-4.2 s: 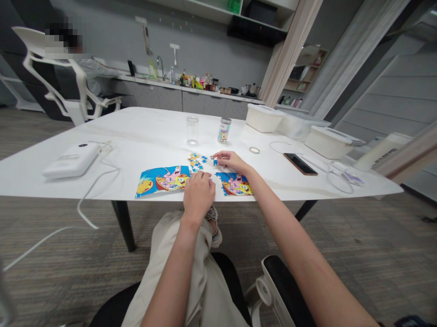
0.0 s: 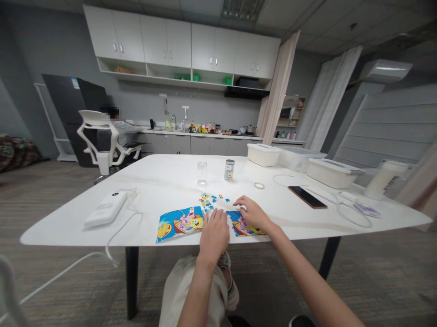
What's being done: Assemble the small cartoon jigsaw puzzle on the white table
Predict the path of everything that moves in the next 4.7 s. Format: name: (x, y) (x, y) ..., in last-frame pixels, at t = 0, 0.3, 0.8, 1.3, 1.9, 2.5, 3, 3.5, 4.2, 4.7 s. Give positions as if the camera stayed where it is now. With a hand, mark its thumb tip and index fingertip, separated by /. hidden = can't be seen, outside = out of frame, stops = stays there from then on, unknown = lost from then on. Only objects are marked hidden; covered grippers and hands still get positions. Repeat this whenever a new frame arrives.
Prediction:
left hand: (224, 223)/(228, 215) (223, 221)/(224, 218) (225, 220)/(225, 218) (225, 221)/(226, 220) (225, 221)/(226, 219) (226, 221)/(225, 219) (226, 222)/(226, 220) (226, 221)/(226, 219) (221, 220)/(217, 218) (220, 220)/(216, 217)
right hand: (242, 208)/(231, 206) (238, 217)/(230, 214) (241, 219)/(230, 215) (244, 217)/(233, 210) (243, 218)/(235, 211) (244, 219)/(235, 216) (243, 219)/(235, 216) (243, 217)/(236, 213) (243, 216)/(236, 213) (232, 208)/(228, 208)

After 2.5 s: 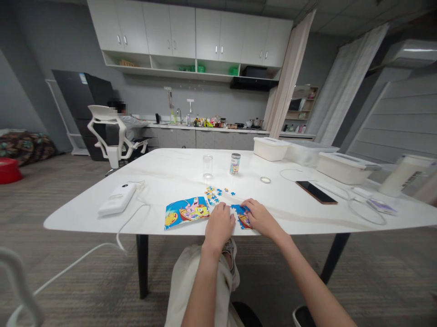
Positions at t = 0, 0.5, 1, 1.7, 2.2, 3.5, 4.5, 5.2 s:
small blue jigsaw piece: hidden hidden hidden hidden hidden (214, 200) (231, 204) (231, 205)
left hand: (231, 214)/(231, 212) (232, 215)/(232, 213) (232, 214)/(232, 212) (226, 213)/(223, 211) (226, 212)/(221, 210) (224, 212)/(219, 208) (228, 213)/(229, 212) (228, 214)/(231, 210)
right hand: (250, 212)/(240, 209) (249, 212)/(241, 209) (249, 210)/(241, 207) (248, 210)/(241, 206) (238, 201)/(234, 201) (213, 202)/(217, 198) (230, 204)/(229, 203) (229, 204)/(229, 203)

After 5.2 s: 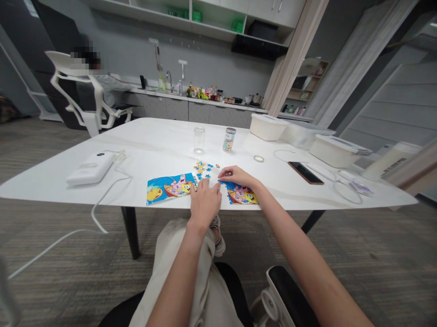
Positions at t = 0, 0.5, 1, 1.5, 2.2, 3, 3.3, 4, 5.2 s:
small blue jigsaw piece: (224, 169) (224, 169) (222, 169) (220, 179) (220, 182) stops
left hand: (217, 190)/(220, 186) (217, 189)/(219, 181) (217, 189)/(215, 183) (216, 189)/(215, 184) (211, 183)/(212, 182) (213, 183)/(216, 181) (215, 186)/(218, 188) (211, 184)/(214, 184) (204, 184)/(201, 178)
right hand: (219, 180)/(219, 179) (227, 169)/(226, 169) (224, 171)/(224, 169) (219, 178)/(217, 178) (227, 178)/(222, 181) (227, 181)/(221, 182) (227, 181)/(222, 182) (236, 168)/(230, 165) (235, 185)/(236, 178)

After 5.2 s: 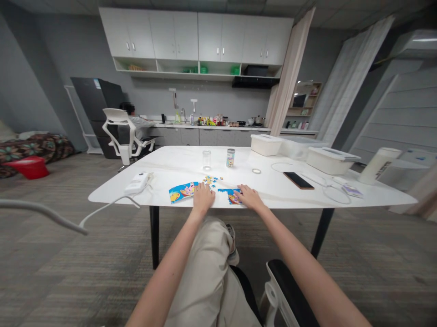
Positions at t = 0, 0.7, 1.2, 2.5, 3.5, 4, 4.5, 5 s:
left hand: (211, 191)/(209, 188) (207, 179)/(206, 179) (210, 181)/(211, 181) (216, 183)/(217, 183) (214, 181)/(216, 185) (208, 178)/(213, 179) (207, 179)/(210, 178) (203, 177)/(205, 174)
right hand: (235, 192)/(237, 187) (236, 178)/(232, 181) (237, 176)/(233, 182) (238, 174)/(234, 182) (240, 189)/(236, 190) (242, 189)/(239, 189) (242, 191)/(239, 191) (245, 195)/(240, 195)

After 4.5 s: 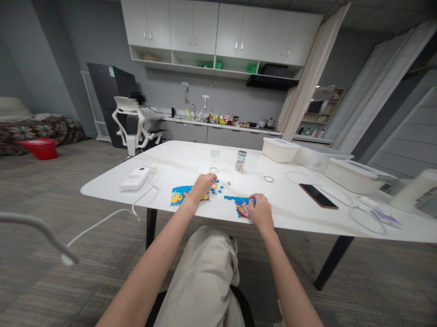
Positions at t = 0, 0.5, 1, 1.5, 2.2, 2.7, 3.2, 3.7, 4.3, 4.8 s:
left hand: (214, 182)/(217, 182) (209, 179)/(212, 176) (207, 178)/(211, 175) (209, 180)/(212, 174) (213, 183)/(216, 177) (217, 189)/(220, 185) (216, 187)/(219, 185) (214, 186)/(218, 184) (219, 190)/(220, 191) (218, 191)/(219, 192)

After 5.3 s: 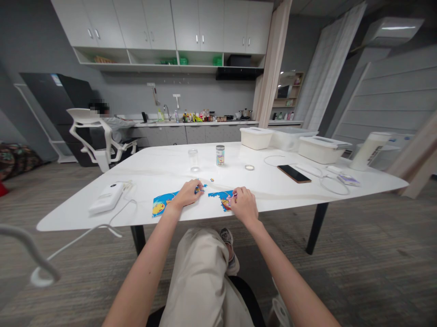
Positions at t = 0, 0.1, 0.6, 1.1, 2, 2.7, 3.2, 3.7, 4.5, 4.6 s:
small multicolored jigsaw piece: (196, 191) (195, 189) (195, 186) (196, 179) (217, 197) (217, 199) (220, 203) stops
left hand: (201, 192)/(202, 190) (200, 189)/(201, 189) (201, 185)/(203, 183) (199, 182)/(200, 182) (217, 200)/(215, 201) (217, 200)/(220, 198) (220, 207)/(223, 207) (219, 206)/(222, 200) (217, 205)/(219, 198) (217, 206)/(219, 198)

